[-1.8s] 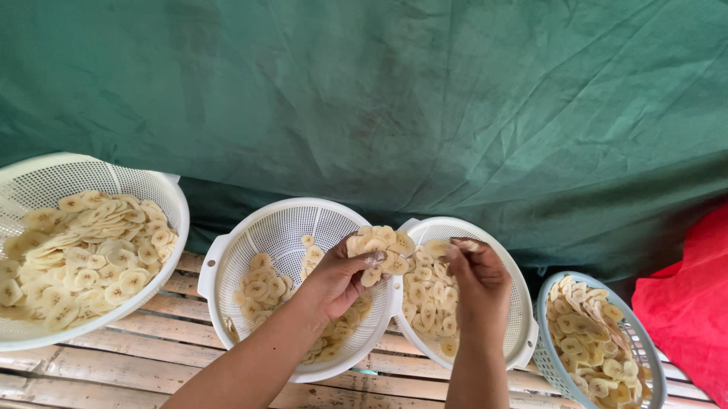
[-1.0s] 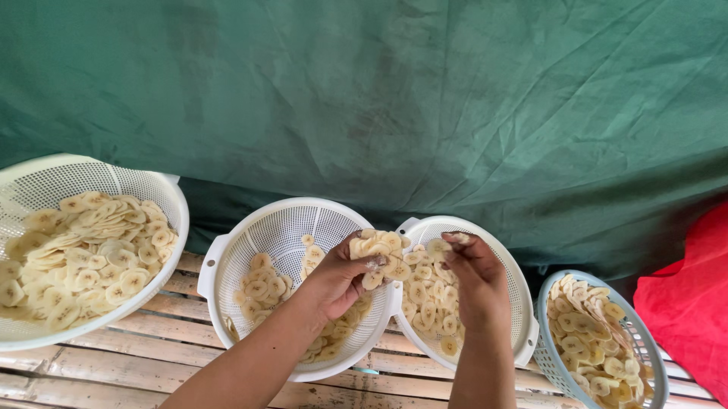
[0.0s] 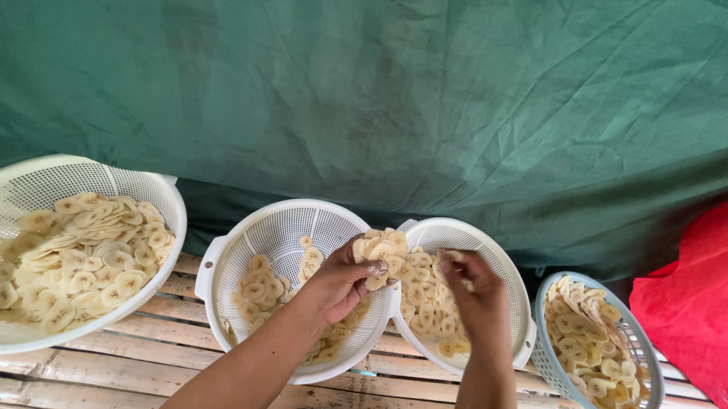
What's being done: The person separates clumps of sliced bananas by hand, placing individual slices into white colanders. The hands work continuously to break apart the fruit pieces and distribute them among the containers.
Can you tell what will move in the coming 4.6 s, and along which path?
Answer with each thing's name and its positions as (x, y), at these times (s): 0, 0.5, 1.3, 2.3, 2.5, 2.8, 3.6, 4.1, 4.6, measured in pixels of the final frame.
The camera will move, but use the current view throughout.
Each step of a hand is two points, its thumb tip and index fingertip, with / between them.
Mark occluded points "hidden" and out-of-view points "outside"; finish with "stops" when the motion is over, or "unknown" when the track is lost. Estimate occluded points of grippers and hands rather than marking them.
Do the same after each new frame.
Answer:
left hand: (384, 265)/(386, 239) (374, 260)/(378, 238) (387, 269)/(389, 249) (388, 264)/(388, 248) (394, 269)/(391, 252) (389, 263)/(385, 248) (400, 276)/(400, 254) (375, 256)/(387, 240) (386, 262)/(389, 245)
right hand: (441, 264)/(442, 252) (448, 261)/(451, 247) (428, 263)/(427, 255) (458, 258)/(460, 246) (425, 265)/(426, 257) (451, 256)/(450, 249) (432, 266)/(430, 254) (410, 270)/(416, 249) (409, 265)/(406, 253)

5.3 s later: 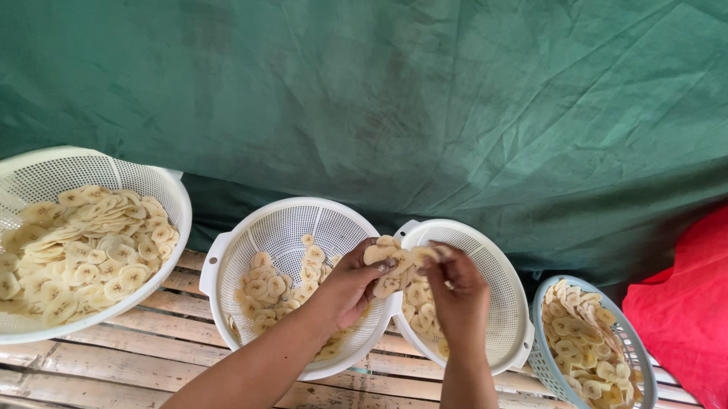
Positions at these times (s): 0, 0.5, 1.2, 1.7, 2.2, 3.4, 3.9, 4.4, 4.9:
clump of banana slices: (392, 264) (385, 266) (390, 266) (389, 268) (391, 273) (381, 260) (379, 261) (376, 257) (373, 251)
left hand: (391, 263)/(394, 248) (393, 261)/(396, 251) (381, 259)/(395, 249) (387, 257)/(398, 253) (398, 270)/(401, 257) (383, 263)/(384, 243) (393, 260)/(390, 248) (363, 238)/(374, 240) (372, 257)/(375, 234)
right hand: (424, 262)/(430, 250) (411, 274)/(416, 254) (399, 277)/(405, 257) (409, 268)/(410, 257) (434, 251)/(434, 241) (418, 271)/(417, 258) (407, 268)/(412, 253) (411, 261)/(414, 246) (413, 243)/(414, 231)

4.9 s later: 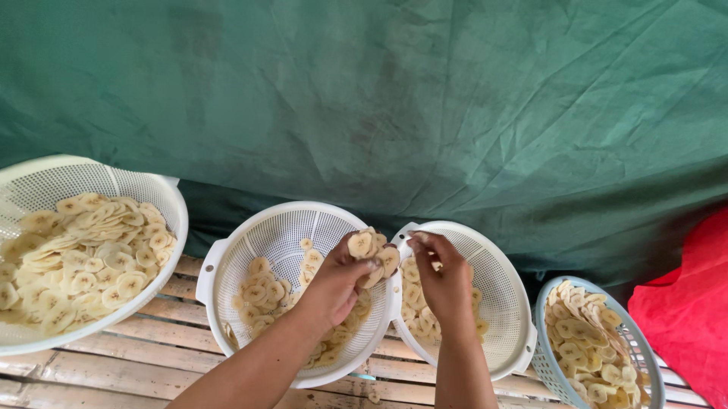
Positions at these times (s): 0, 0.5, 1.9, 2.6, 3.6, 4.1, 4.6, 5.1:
clump of banana slices: (373, 254) (373, 255) (382, 261) (376, 256) (381, 261) (391, 276) (392, 281) (396, 291)
left hand: (372, 260)/(374, 237) (371, 268)/(376, 236) (380, 253)/(389, 244) (395, 271)/(386, 249) (386, 277)/(397, 253) (392, 283)/(407, 266) (392, 285)/(408, 271) (398, 289)/(416, 281)
right hand: (412, 246)/(414, 234) (402, 264)/(406, 256) (401, 270)/(405, 266) (424, 266)/(426, 253) (434, 260)/(432, 255) (437, 268)/(439, 253) (402, 281)/(406, 269) (403, 278)/(403, 264)

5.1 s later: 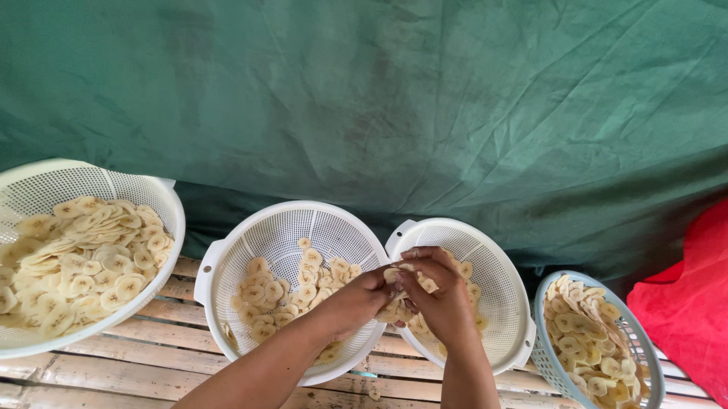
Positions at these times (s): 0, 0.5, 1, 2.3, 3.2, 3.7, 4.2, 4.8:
clump of banana slices: (395, 290) (390, 280) (383, 270) (384, 267) (385, 264) (380, 261) (382, 265) (376, 264)
left hand: (397, 287)/(415, 278) (391, 268)/(405, 266) (391, 268)/(398, 262) (384, 269)/(393, 258) (384, 262)/(391, 261) (378, 256)/(390, 256) (382, 259)/(391, 262) (385, 256)/(390, 260)
right hand: (402, 276)/(402, 262) (408, 268)/(410, 255) (412, 265)/(411, 262) (396, 277)/(404, 257) (405, 272)/(408, 255) (449, 260)/(451, 249) (408, 269)/(406, 256) (410, 266)/(410, 255)

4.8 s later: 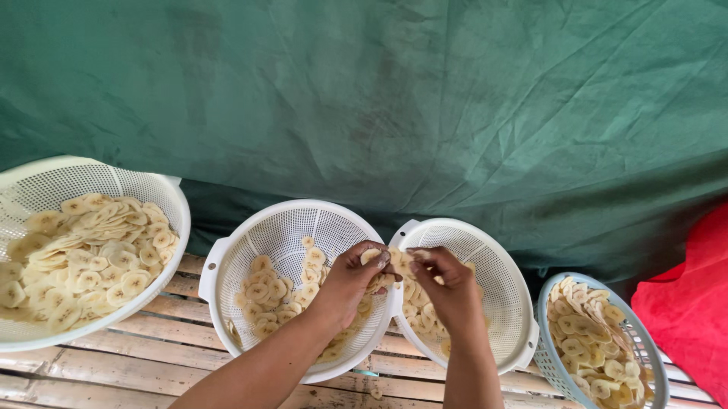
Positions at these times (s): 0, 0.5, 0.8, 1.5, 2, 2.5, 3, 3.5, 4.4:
clump of banana slices: (377, 264) (386, 266) (392, 274) (394, 283) (392, 284) (395, 282) (396, 282) (392, 279) (414, 286)
left hand: (386, 255)/(391, 259) (397, 259)/(403, 262) (387, 248)/(410, 257) (394, 259)/(409, 264) (397, 259)/(409, 266) (387, 280)/(404, 258) (392, 277)/(404, 256) (397, 271)/(400, 267) (411, 280)/(424, 261)
right hand: (411, 266)/(410, 254) (427, 265)/(427, 246) (456, 254)/(455, 245) (418, 271)/(418, 258) (467, 255)/(468, 246) (464, 259)/(466, 252) (468, 267)/(477, 265) (425, 279)/(430, 262) (436, 282)/(437, 264)

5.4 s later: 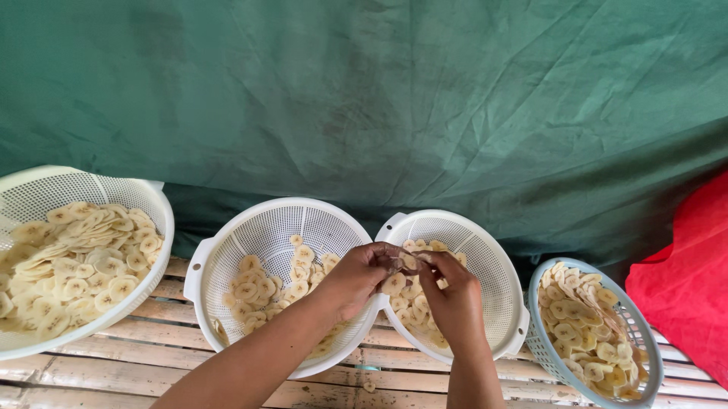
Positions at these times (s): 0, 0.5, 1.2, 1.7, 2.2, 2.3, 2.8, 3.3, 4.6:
left hand: (393, 272)/(406, 256) (401, 270)/(411, 248) (396, 275)/(406, 250) (387, 281)/(403, 246) (388, 272)/(400, 242) (389, 275)/(405, 245) (402, 266)/(404, 248) (408, 268)/(414, 243) (413, 259)/(427, 233)
right hand: (420, 267)/(421, 256) (420, 268)/(422, 250) (422, 279)/(420, 258) (445, 264)/(447, 252) (404, 285)/(399, 266) (406, 284)/(401, 266) (420, 273)/(419, 258) (421, 275)/(426, 264) (473, 256)/(475, 247)

